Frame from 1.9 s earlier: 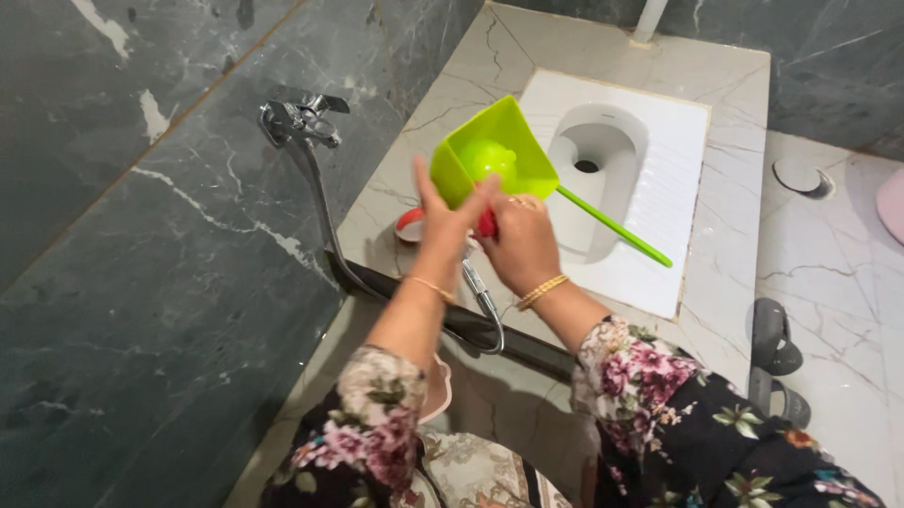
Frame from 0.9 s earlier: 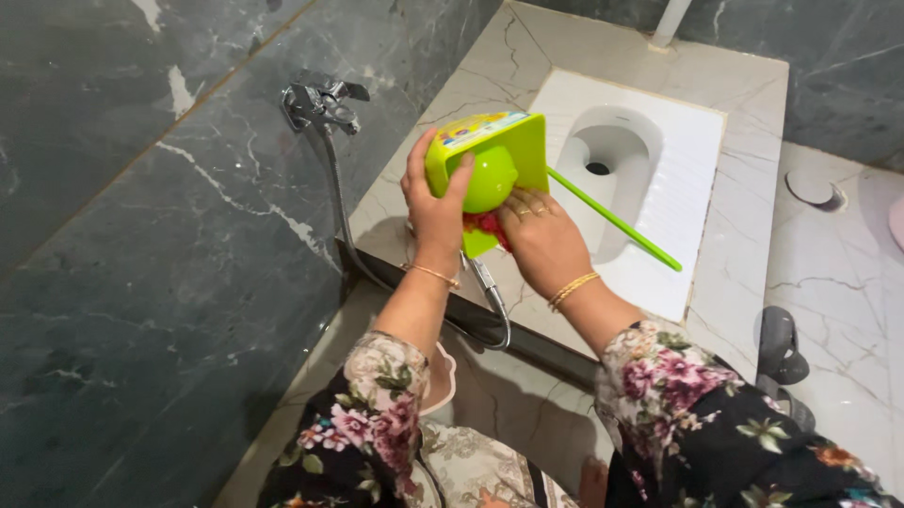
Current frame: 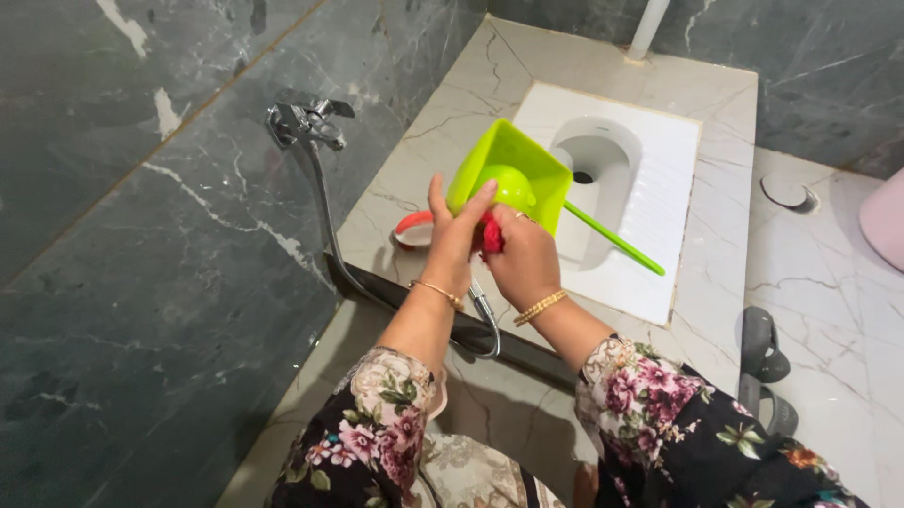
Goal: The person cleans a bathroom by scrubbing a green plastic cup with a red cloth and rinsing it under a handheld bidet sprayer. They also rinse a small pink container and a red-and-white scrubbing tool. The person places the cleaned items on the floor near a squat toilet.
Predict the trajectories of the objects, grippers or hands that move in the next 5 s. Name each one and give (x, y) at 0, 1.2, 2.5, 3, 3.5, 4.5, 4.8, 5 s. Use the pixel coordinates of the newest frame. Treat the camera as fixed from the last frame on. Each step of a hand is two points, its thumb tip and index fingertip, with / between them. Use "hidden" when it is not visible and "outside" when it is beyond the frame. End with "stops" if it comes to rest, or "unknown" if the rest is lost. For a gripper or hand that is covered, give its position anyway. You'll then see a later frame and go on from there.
green plastic brush holder cup: (508, 178) (490, 168) (461, 176) (473, 170) (463, 163) (443, 182) (451, 184) (472, 190)
red cloth: (492, 233) (483, 248) (478, 251) (473, 252) (507, 230) (452, 242) (478, 228) (461, 266)
left hand: (491, 190)/(445, 178) (456, 165)/(433, 146) (466, 191)/(398, 154) (461, 186)/(408, 150) (479, 190)/(398, 132) (440, 191)/(376, 159) (448, 199)/(384, 152) (463, 204)/(404, 164)
right hand: (484, 240)/(481, 224) (478, 259)/(472, 219) (469, 263)/(471, 236) (458, 251)/(467, 239) (486, 226)/(495, 213) (436, 262)/(443, 239) (476, 253)/(458, 234) (451, 268)/(449, 250)

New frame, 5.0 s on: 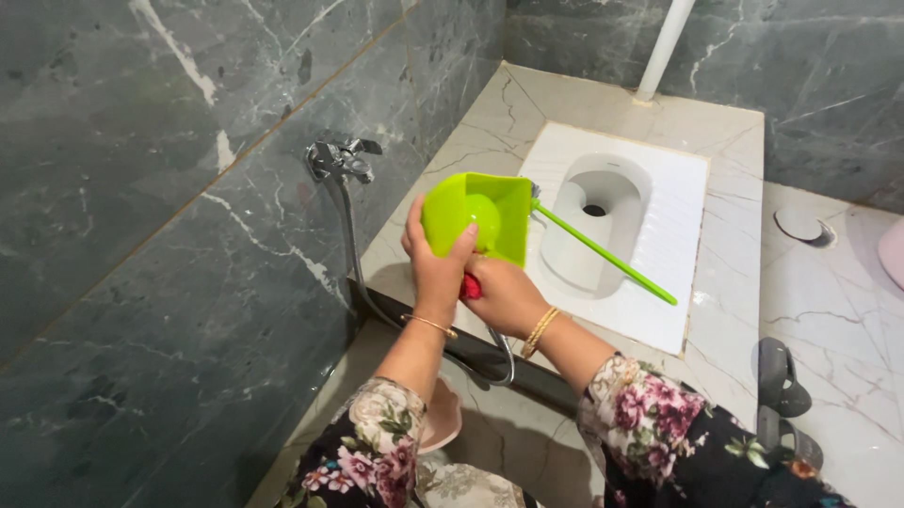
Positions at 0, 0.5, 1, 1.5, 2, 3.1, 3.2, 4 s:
red cloth: (470, 286) (490, 257) (484, 268) (482, 267) (472, 270) (491, 266) (487, 269) (509, 254)
left hand: (469, 230)/(416, 196) (474, 227)/(414, 203) (455, 217)/(410, 198) (448, 215)/(409, 199) (438, 211)/(407, 201) (481, 221)/(431, 204) (469, 214)/(421, 195) (476, 229)/(435, 201)
right hand: (461, 289)/(458, 272) (490, 271)/(488, 261) (486, 289)/(474, 279) (485, 290)/(471, 277) (471, 298)/(467, 285) (487, 266)/(487, 245) (477, 283)/(480, 254) (507, 278)/(499, 271)

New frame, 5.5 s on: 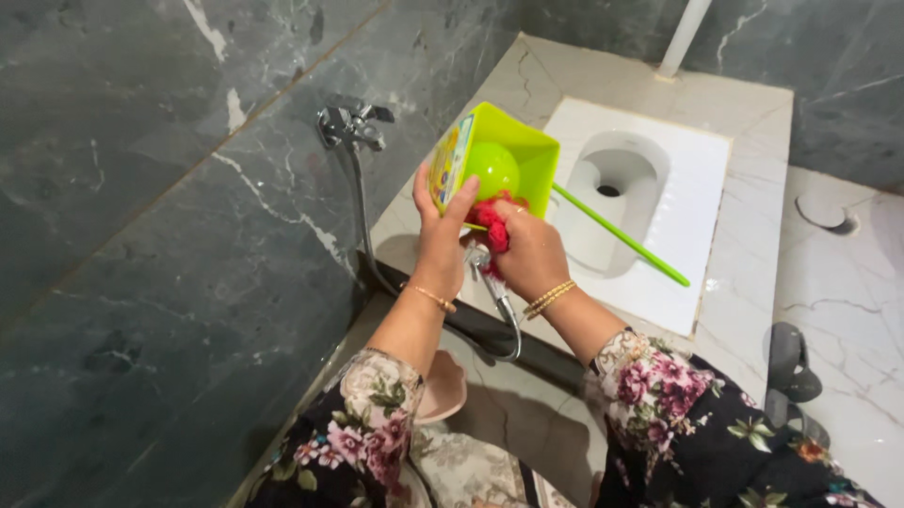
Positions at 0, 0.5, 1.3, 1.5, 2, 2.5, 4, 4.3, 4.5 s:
green plastic brush holder cup: (494, 167) (489, 177) (490, 200) (485, 188) (477, 180) (480, 188) (475, 177) (486, 198) (488, 210)
red cloth: (492, 223) (510, 229) (499, 258) (510, 236) (491, 243) (490, 264) (480, 237) (508, 238) (501, 272)
left hand: (465, 189)/(427, 166) (465, 193)/(435, 171) (481, 221)/(425, 182) (484, 224)/(419, 178) (457, 202)/(406, 183) (470, 204)/(417, 190) (466, 201)/(414, 182) (485, 227)/(425, 187) (488, 232)/(430, 200)
right hand: (485, 236)/(478, 215) (519, 269)/(502, 245) (497, 287)/(485, 265) (509, 259)/(497, 245) (488, 271)/(489, 251) (489, 272)/(485, 264) (479, 257)/(473, 247) (504, 265)/(495, 252) (489, 284)/(487, 272)

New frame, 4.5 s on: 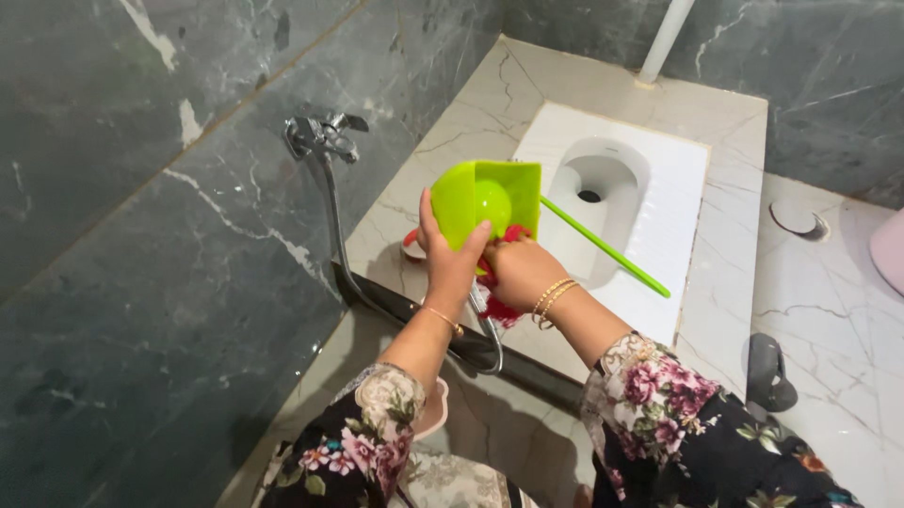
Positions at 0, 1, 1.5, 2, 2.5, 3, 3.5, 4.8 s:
green plastic brush holder cup: (486, 205) (477, 176) (476, 160) (499, 193) (502, 215) (525, 222) (497, 229) (503, 214)
red cloth: (499, 270) (478, 249) (484, 242) (543, 206) (558, 203) (590, 198) (625, 175) (521, 210)
left hand: (486, 229)/(425, 193) (464, 196)/(406, 163) (461, 187)/(400, 152) (507, 212)/(444, 165) (530, 256)/(465, 168) (533, 251)/(468, 178) (498, 259)/(452, 184) (495, 236)/(459, 170)
right hand: (486, 283)/(484, 270) (467, 277)/(468, 251) (464, 273)/(470, 249) (528, 210)/(528, 192) (540, 183)/(538, 180) (607, 164)/(591, 162) (620, 144)/(624, 145) (517, 201)/(513, 199)

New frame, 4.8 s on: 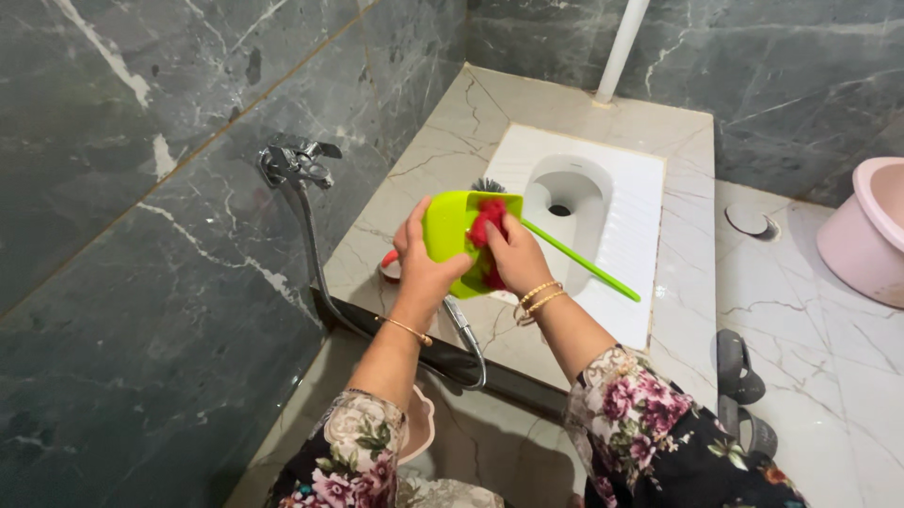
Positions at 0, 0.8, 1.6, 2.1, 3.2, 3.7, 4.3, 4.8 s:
green plastic brush holder cup: (470, 240) (429, 204) (456, 217) (470, 219) (454, 221) (428, 217) (433, 226) (420, 230)
red cloth: (489, 234) (443, 246) (441, 273) (449, 273) (444, 288) (441, 287) (436, 296) (435, 288)
left hand: (464, 261)/(426, 201) (429, 227)/(370, 181) (438, 229)/(392, 204) (442, 230)/(417, 206) (431, 217)/(405, 198) (394, 213)/(374, 192) (411, 218)/(382, 203) (388, 205)/(368, 194)
right hand: (484, 227)/(481, 225) (447, 260)/(453, 258) (443, 281)/(441, 263) (443, 294)/(439, 244) (437, 318)/(444, 295) (458, 295)/(441, 287) (450, 300)/(433, 280) (452, 290)/(440, 283)

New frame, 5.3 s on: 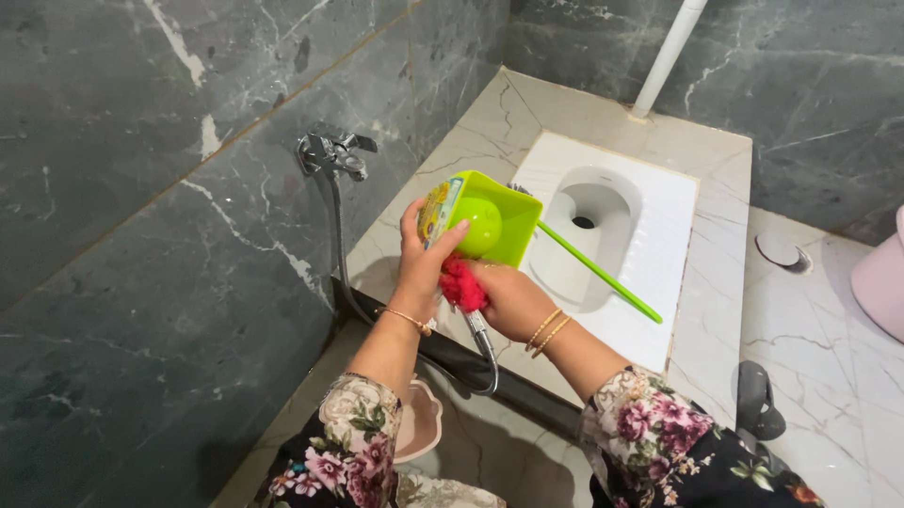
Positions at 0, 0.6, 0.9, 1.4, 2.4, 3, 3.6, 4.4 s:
green plastic brush holder cup: (480, 220) (490, 214) (485, 212) (489, 214) (465, 228) (498, 240) (471, 284) (478, 260)
red cloth: (460, 284) (479, 273) (484, 289) (498, 285) (528, 248) (555, 197) (589, 205) (496, 213)
left hand: (461, 225)/(427, 195) (486, 236)/(433, 193) (484, 245)/(424, 190) (496, 245)/(427, 189) (482, 242)/(415, 197) (442, 207)/(419, 182) (477, 245)/(454, 258) (463, 220)/(464, 240)
right hand: (473, 298)/(456, 274) (474, 287)/(458, 259) (489, 307)/(470, 284) (489, 306)/(485, 267) (537, 244)/(518, 224) (540, 206)/(536, 203) (586, 208)/(593, 192) (493, 239)/(497, 222)

